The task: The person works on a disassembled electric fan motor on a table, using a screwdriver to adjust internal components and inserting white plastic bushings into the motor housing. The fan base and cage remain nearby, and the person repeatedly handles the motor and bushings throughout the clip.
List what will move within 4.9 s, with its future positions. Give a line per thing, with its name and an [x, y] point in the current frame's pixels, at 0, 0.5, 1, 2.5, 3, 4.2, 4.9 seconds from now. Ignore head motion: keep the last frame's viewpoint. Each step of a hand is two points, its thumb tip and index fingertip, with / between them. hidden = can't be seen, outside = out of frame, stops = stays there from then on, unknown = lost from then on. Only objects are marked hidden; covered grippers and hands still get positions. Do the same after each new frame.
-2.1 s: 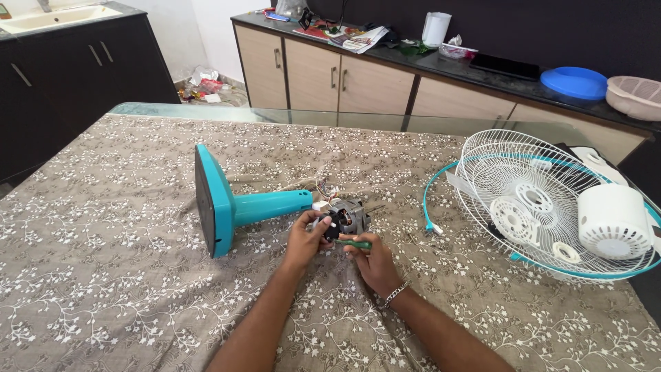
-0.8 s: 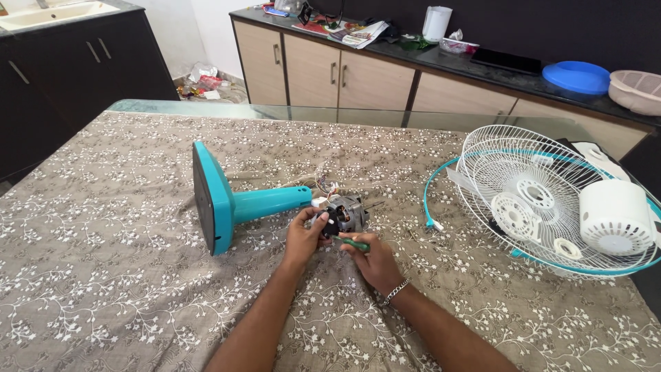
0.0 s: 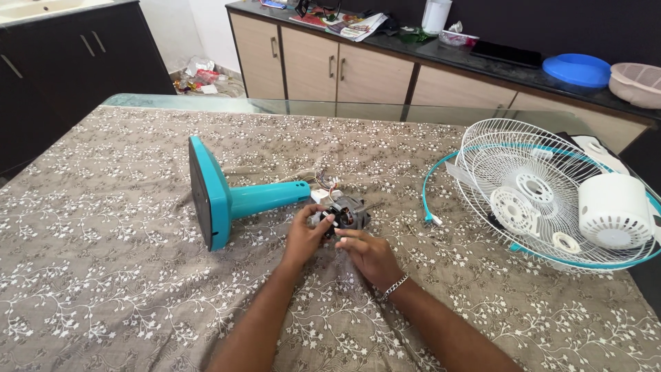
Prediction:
grey metal fan motor: [344, 214] [341, 215] [342, 217] [347, 209] [333, 200] [339, 203] [339, 204]
green screwdriver: hidden hidden hidden [382, 238] [356, 220] hidden [351, 236]
left hand: [330, 217]/[327, 211] [323, 217]/[322, 210] [325, 221]/[324, 212] [320, 205]/[331, 214] [307, 212]/[324, 214] stops
right hand: [339, 249]/[345, 239] [336, 270]/[325, 265] [334, 270]/[324, 261] [363, 234]/[359, 226] [344, 227]/[361, 196] [333, 246]/[338, 236] [341, 241]/[337, 229]

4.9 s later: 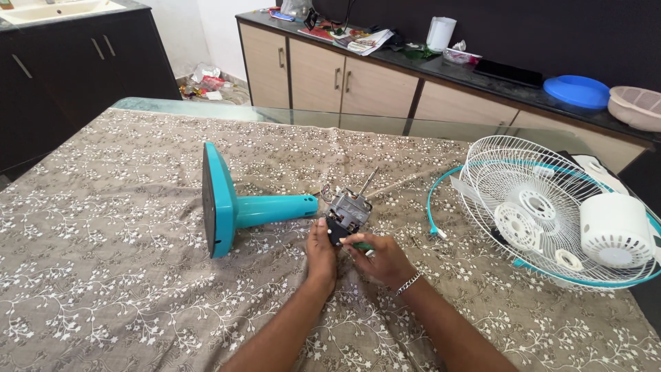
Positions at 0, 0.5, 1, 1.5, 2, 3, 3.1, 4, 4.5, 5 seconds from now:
grey metal fan motor: [348, 214] [349, 214] [347, 212] [351, 213] [350, 212] [353, 218] [353, 219] [362, 235] stops
green screwdriver: [360, 246] [358, 250] hidden hidden hidden [393, 227] [402, 221] [457, 244] [458, 265] [458, 265]
left hand: [319, 222]/[331, 222] [321, 221]/[334, 223] [319, 220]/[330, 224] [321, 221]/[334, 224] [321, 221]/[333, 225] [327, 220]/[337, 223] [328, 219]/[335, 223] [349, 230]/[347, 223] [335, 222]/[339, 219] [352, 255]/[347, 227]
right hand: [350, 251]/[347, 239] [348, 252]/[347, 242] [340, 258]/[337, 248] [340, 263]/[329, 259] [347, 258]/[335, 252] [377, 228]/[377, 217] [392, 224]/[393, 203] [433, 241]/[432, 235] [428, 242]/[434, 238] [420, 245]/[423, 245]

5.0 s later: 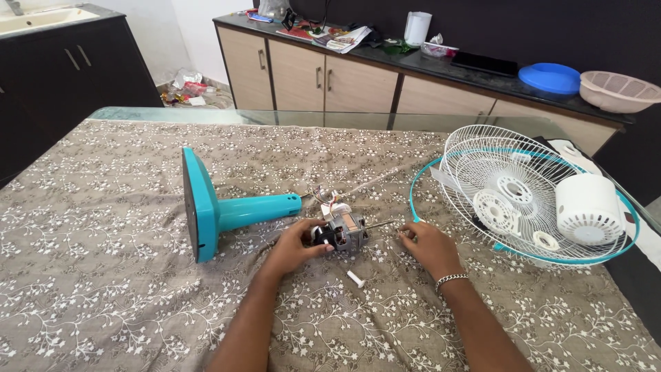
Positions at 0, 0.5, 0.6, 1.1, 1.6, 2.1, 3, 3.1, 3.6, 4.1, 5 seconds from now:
grey metal fan motor: [342, 232] [343, 235] [345, 235] [347, 221] stops
white plastic bushing: [355, 279] [352, 276] [355, 276] [371, 228] [361, 232] [358, 237] [353, 239] stops
left hand: [332, 251]/[326, 224] [327, 255]/[322, 233] [330, 254]/[323, 232] [348, 248]/[328, 224] [334, 240]/[330, 234] [329, 236]/[329, 231] stops
right hand: [400, 236]/[403, 236] [355, 291]/[356, 277] [360, 283]/[358, 273] [377, 230]/[372, 227] [369, 231]/[367, 226] [361, 243]/[360, 231] [355, 249]/[362, 239] [356, 247]/[359, 243] [354, 251]/[352, 238] [356, 251]/[358, 237] [352, 251]/[351, 234]

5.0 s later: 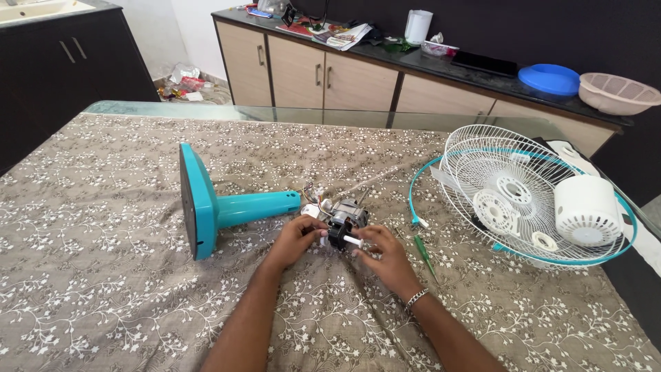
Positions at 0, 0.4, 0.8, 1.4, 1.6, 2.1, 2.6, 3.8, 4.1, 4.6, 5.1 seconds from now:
left hand: [325, 234]/[326, 232] [325, 234]/[329, 231] [323, 233]/[328, 231] [322, 232]/[327, 231] [322, 233]/[327, 232] [321, 233]/[327, 231] [321, 234]/[326, 232] [318, 233]/[326, 230] [319, 234]/[327, 230] [319, 235]/[328, 232] [268, 201]/[274, 214]
right hand: [353, 251]/[351, 235] [359, 248]/[357, 234] [359, 251]/[359, 238] [356, 248]/[354, 240] [359, 249]/[359, 243] [356, 250]/[355, 241] [356, 251]/[356, 244] [362, 252]/[357, 241] [354, 255]/[355, 245] [354, 258]/[356, 248] [366, 227]/[382, 210]

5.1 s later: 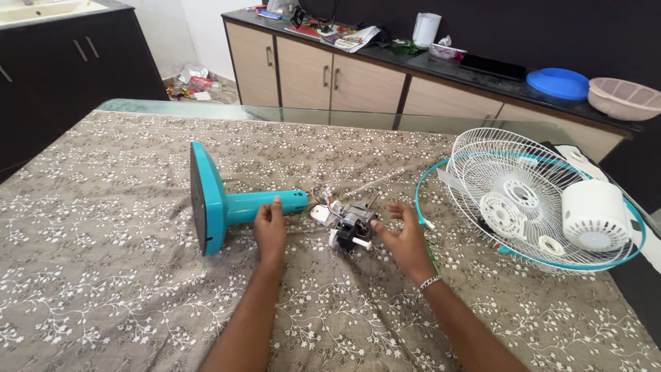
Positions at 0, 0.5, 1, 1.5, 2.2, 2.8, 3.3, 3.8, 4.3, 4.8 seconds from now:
grey metal fan motor: [354, 222] [345, 218] [350, 217] [362, 227] [367, 237] stops
teal fan base with neck: [226, 205] [226, 205] [227, 201] [222, 204] [227, 208] [222, 204] [225, 202] [226, 198] [239, 196] [236, 195]
left hand: [276, 198]/[283, 210] [295, 214]/[292, 211] [279, 201]/[249, 206] [263, 204]/[265, 203] [264, 221]/[274, 214] [262, 209]/[251, 207] [265, 206]/[260, 206] [268, 210]/[269, 212] [283, 216]/[278, 214] [278, 214]/[276, 212]
right hand: [373, 225]/[390, 208] [328, 245]/[342, 201] [338, 246]/[346, 199] [353, 260]/[351, 213] [365, 273]/[356, 227] [354, 269]/[350, 233] stops

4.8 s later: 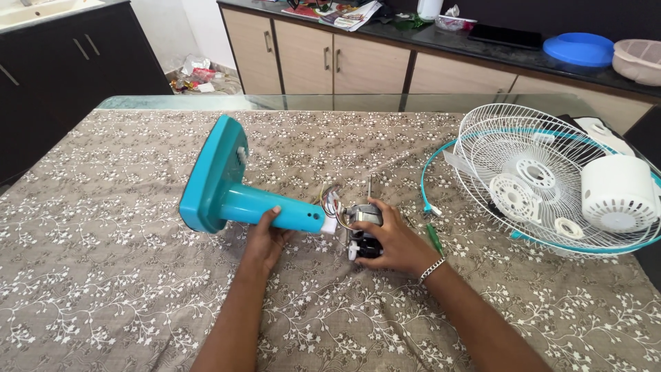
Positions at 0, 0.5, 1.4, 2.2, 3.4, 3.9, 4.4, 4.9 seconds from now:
teal fan base with neck: [230, 192] [213, 199] [210, 190] [212, 189] [218, 186] stops
left hand: [277, 208]/[276, 206] [256, 207]/[256, 205] [246, 213]/[248, 197] [245, 210]/[258, 195] [249, 212]/[254, 198] [247, 211]/[257, 198] [247, 210]/[259, 198] [248, 208]/[264, 201]
right hand: [358, 265]/[354, 226] [349, 260]/[352, 227] [305, 229]/[308, 207] [306, 223]/[299, 217] [313, 217]/[305, 205] [302, 222]/[296, 218] [303, 225]/[304, 224] [308, 233]/[305, 223]

